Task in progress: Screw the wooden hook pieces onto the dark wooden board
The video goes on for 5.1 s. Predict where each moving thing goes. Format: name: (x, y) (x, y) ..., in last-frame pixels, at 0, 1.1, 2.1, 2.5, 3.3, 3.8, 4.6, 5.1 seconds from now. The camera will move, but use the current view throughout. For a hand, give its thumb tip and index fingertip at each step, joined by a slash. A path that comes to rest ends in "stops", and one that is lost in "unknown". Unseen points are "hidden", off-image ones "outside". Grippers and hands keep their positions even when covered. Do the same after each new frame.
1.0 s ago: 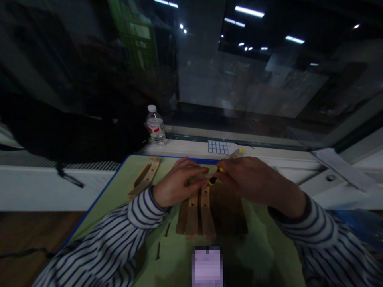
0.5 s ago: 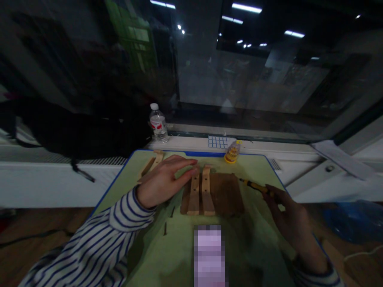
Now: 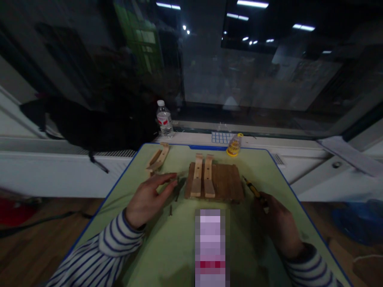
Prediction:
yellow and black screwdriver: (254, 191) (241, 194) stops
small dark screw: hidden (176, 181) hidden hidden (214, 167) (210, 171) (205, 177) (205, 178)
left hand: (175, 183)/(175, 176) (163, 196)/(167, 195) (166, 185)/(171, 184) (165, 184)/(170, 181) (194, 183)/(201, 175) (204, 202)/(204, 186) (208, 210)/(203, 188) (207, 205)/(204, 188)
right hand: (257, 202)/(258, 195) (225, 219)/(221, 208) (178, 182)/(180, 185) (176, 181)/(180, 183) (216, 165)/(215, 164) (211, 174)/(207, 172) (210, 180)/(206, 178) (210, 180)/(205, 180)

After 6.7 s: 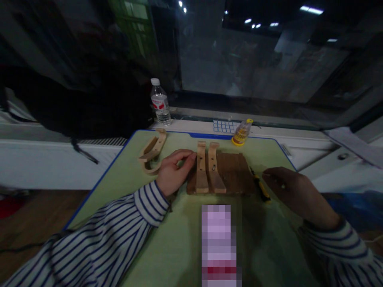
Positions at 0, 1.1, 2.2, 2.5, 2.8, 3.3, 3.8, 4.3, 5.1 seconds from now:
yellow and black screwdriver: (261, 187) (286, 169) (222, 146) (222, 147) (221, 147) (221, 147) (224, 145) (223, 147) (220, 149)
left hand: (194, 157)/(196, 158) (201, 164)/(211, 162) (203, 168)/(213, 165) stops
right hand: (266, 179)/(263, 176) (283, 172)/(289, 166) (224, 144)/(226, 132) (224, 143)/(226, 132) (223, 145)/(226, 134) (222, 144)/(226, 134) (229, 143)/(226, 128) (230, 144)/(225, 128) (225, 145)/(223, 130)

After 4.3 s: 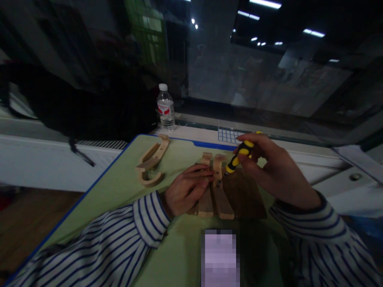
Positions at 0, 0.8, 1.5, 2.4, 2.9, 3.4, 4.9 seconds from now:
left hand: (208, 183)/(219, 181) (208, 184)/(219, 181) (208, 184)/(219, 181) (208, 184)/(219, 181) (210, 171)/(217, 167) (230, 180)/(232, 169) (231, 179)/(230, 170)
right hand: (241, 159)/(237, 140) (236, 161)/(234, 143) (237, 162)/(234, 143) (235, 163)/(231, 145) (232, 165)/(229, 145) (231, 166)/(227, 146) (233, 165)/(225, 146)

